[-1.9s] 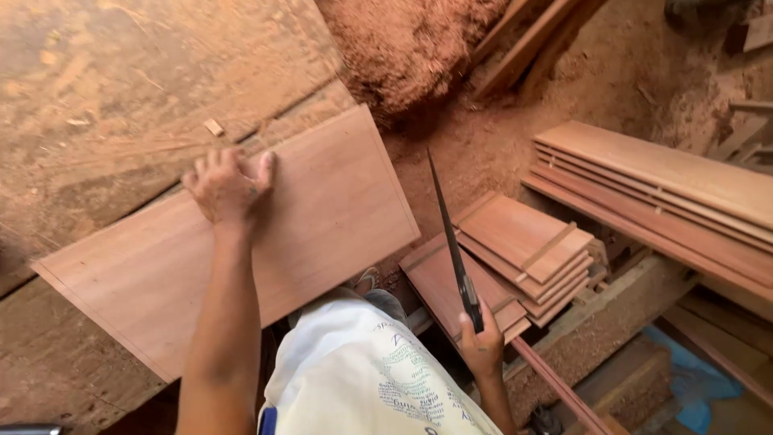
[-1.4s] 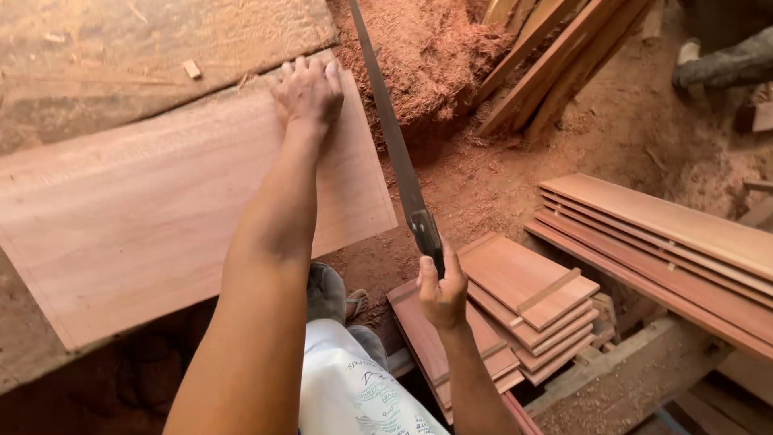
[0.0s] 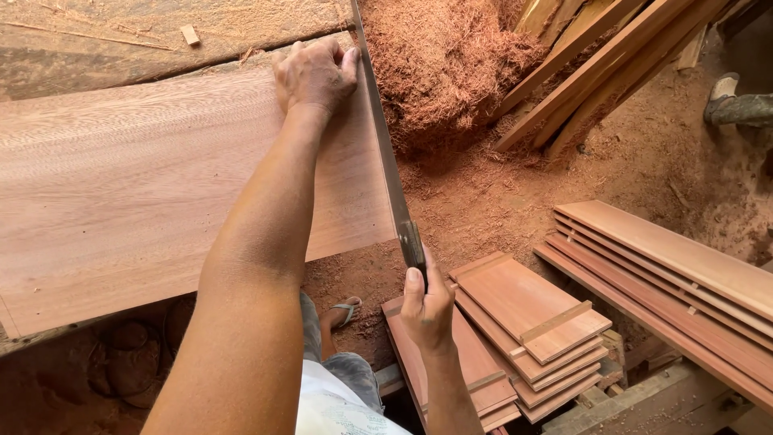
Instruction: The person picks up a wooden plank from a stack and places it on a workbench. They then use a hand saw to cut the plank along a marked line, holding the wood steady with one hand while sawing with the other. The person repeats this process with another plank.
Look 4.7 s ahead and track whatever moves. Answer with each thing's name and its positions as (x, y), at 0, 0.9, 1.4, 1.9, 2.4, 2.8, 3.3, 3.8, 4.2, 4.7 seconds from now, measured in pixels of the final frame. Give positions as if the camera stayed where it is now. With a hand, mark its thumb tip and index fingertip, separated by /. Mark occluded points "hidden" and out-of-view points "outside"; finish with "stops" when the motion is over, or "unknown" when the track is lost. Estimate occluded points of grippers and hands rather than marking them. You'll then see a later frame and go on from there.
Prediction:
wide pinkish wooden plank: (184, 181) (185, 184) (190, 185) (203, 189) (216, 182) stops
hand saw with black handle: (388, 155) (380, 128) (374, 101) (385, 113) (399, 182) (396, 143) (388, 105) (392, 128) (403, 188) (396, 187)
left hand: (357, 54)/(341, 67) (352, 54)/(336, 67) (351, 58)/(336, 71) (330, 77)/(303, 49) stops
right hand: (415, 273)/(420, 242) (410, 247)/(408, 223) (401, 202)/(399, 179) (411, 190)/(407, 167) (430, 299)/(429, 270) (419, 236)/(414, 211) (408, 187)/(405, 164) (417, 220)/(412, 196) (439, 300)/(437, 268) (434, 305)/(434, 273)

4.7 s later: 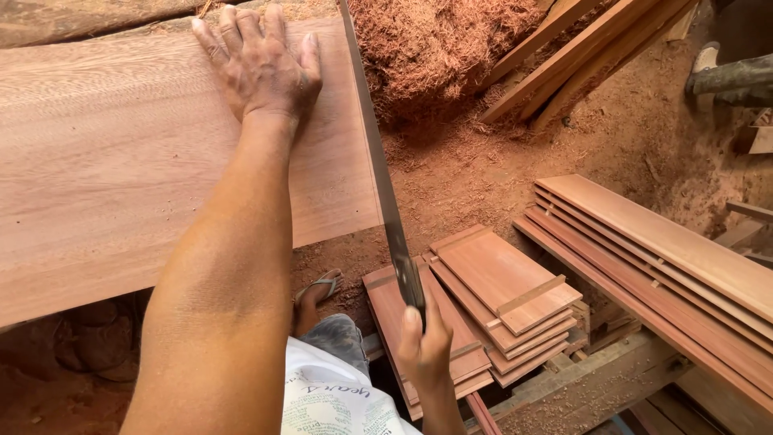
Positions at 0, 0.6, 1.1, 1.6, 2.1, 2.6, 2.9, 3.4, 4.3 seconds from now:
wide pinkish wooden plank: (169, 155) (168, 151) (168, 157) (163, 155) (162, 155) (161, 154) (158, 158) (149, 159) (144, 151)
hand saw with black handle: (379, 169) (383, 169) (370, 85) (371, 59) (379, 123) (389, 160) (375, 46) (370, 48) (381, 137)
left hand: (309, 37)/outside (311, 38)/(271, 0) (313, 39)/(274, 5) (315, 40)/(277, 5) (316, 39)/(276, 5) (318, 34)/(284, 10) (317, 32)/(283, 6) (320, 36)/(279, 4) (320, 37)/(286, 11)
right hand: (414, 299)/(416, 265) (408, 289)/(409, 257) (391, 177)/(391, 147) (390, 158)/(383, 135) (402, 231)/(399, 203) (417, 291)/(420, 260) (395, 135)/(397, 107) (394, 165)/(400, 131) (403, 282)/(408, 250)

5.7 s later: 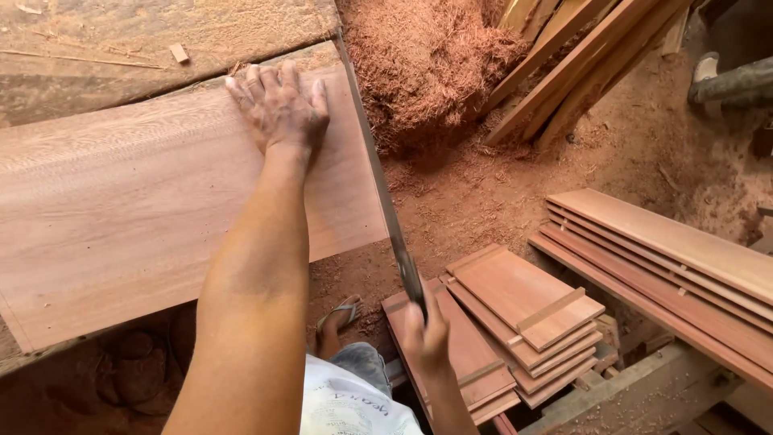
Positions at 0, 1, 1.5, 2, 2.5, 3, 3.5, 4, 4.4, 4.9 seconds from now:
wide pinkish wooden plank: (191, 196) (184, 194) (185, 189) (191, 192) (185, 190) (186, 192) (179, 189) (182, 193) (184, 180) (186, 178)
hand saw with black handle: (380, 187) (358, 90) (380, 174) (385, 180) (358, 85) (366, 100) (365, 118) (361, 97) (393, 224) (382, 168)
left hand: (315, 84)/(286, 63) (312, 82)/(283, 63) (313, 80)/(284, 59) (316, 79)/(287, 64) (315, 75)/(284, 55) (315, 75)/(285, 55) (316, 72)/(283, 52) (313, 74)/(282, 57) (315, 72)/(282, 51) (311, 66)/(279, 46)
right hand: (415, 299)/(417, 269) (384, 178)/(381, 151) (415, 299)/(414, 273) (416, 301)/(416, 273) (386, 175)/(388, 145) (393, 195)/(390, 169) (395, 224)/(396, 194) (391, 189)/(393, 161) (426, 345)/(426, 318) (414, 291)/(413, 263)

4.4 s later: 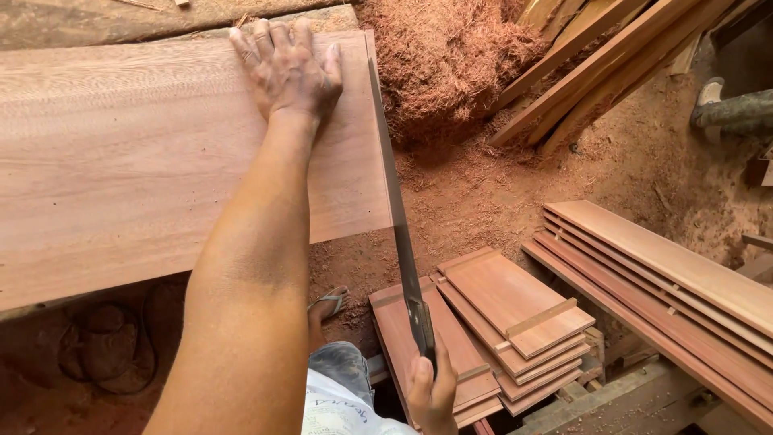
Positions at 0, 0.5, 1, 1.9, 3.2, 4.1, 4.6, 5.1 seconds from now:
wide pinkish wooden plank: (181, 151) (183, 148) (186, 141) (189, 135) (179, 121) (188, 123) stops
hand saw with black handle: (397, 217) (392, 158) (386, 108) (393, 173) (395, 172) (395, 165) (397, 196) (398, 145)
left hand: (332, 48)/(298, 21) (328, 41)/(295, 16) (332, 37)/(298, 14) (332, 37)/(299, 12) (350, 78)/(313, 27) (350, 76)/(309, 25) (349, 75)/(307, 23) (350, 71)/(311, 18)
right hand: (421, 346)/(423, 318) (414, 289)/(415, 260) (404, 205)/(406, 176) (418, 309)/(422, 280) (417, 311)/(419, 285) (416, 285)/(414, 259) (422, 321)/(428, 292) (412, 246)/(412, 220)

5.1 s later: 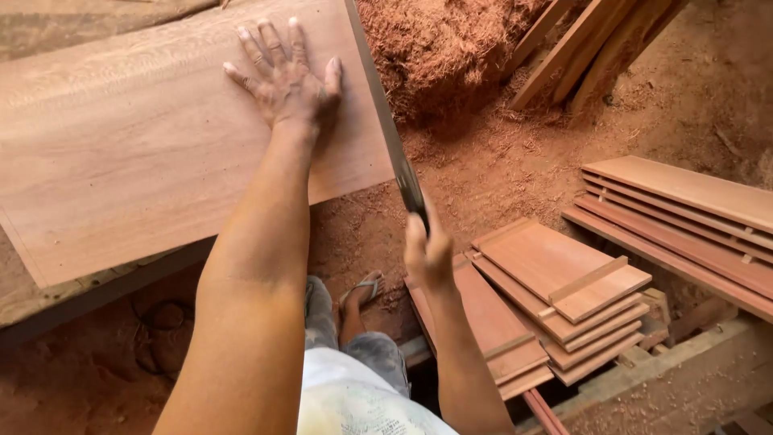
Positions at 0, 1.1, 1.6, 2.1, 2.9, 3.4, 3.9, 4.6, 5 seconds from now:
hand saw with black handle: (385, 118) (383, 114) (398, 165) (381, 99) (390, 126) (377, 80) (386, 115) (381, 94) (378, 75)
right hand: (415, 218)/(412, 193) (417, 222)/(417, 194) (435, 289)/(438, 260) (410, 189)/(412, 159) (424, 235)/(427, 205) (407, 174)/(410, 144) (422, 227)/(421, 200) (412, 193)/(414, 164) (401, 143)/(391, 136)

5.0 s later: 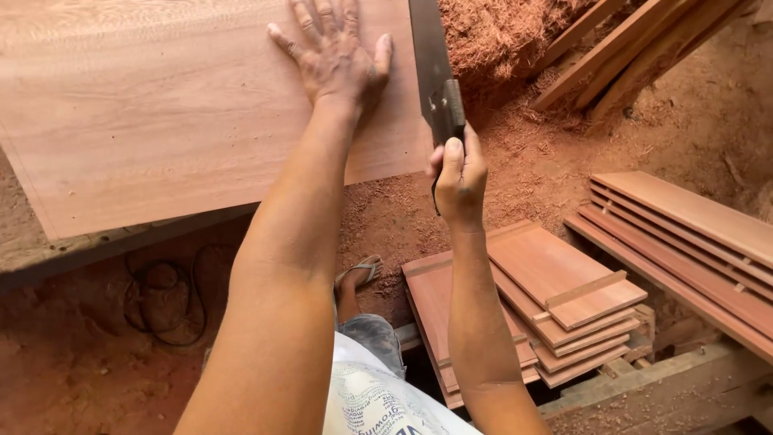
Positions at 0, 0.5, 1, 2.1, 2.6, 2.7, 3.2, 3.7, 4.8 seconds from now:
wide pinkish wooden plank: (217, 97) (233, 102) (239, 104) (236, 102) (233, 99) (234, 99) (236, 104) stops
hand saw with black handle: (432, 66) (436, 157) (436, 123) (434, 150) (442, 153) (442, 164) (432, 111) (433, 133) (426, 113)
left hand: (385, 36)/outside (387, 36)/outside (387, 36)/outside (386, 38)/outside (348, 29)/(351, 10) (351, 29)/(350, 10) (384, 36)/outside (373, 33)/(346, 9) (380, 39)/outside
right hand: (446, 139)/(435, 131) (459, 275)/(463, 247) (450, 212)/(453, 186) (455, 262)/(458, 234) (458, 261)/(463, 234) (459, 281)/(464, 255) (443, 174)/(449, 149) (448, 215)/(453, 189) (439, 199)/(443, 173)

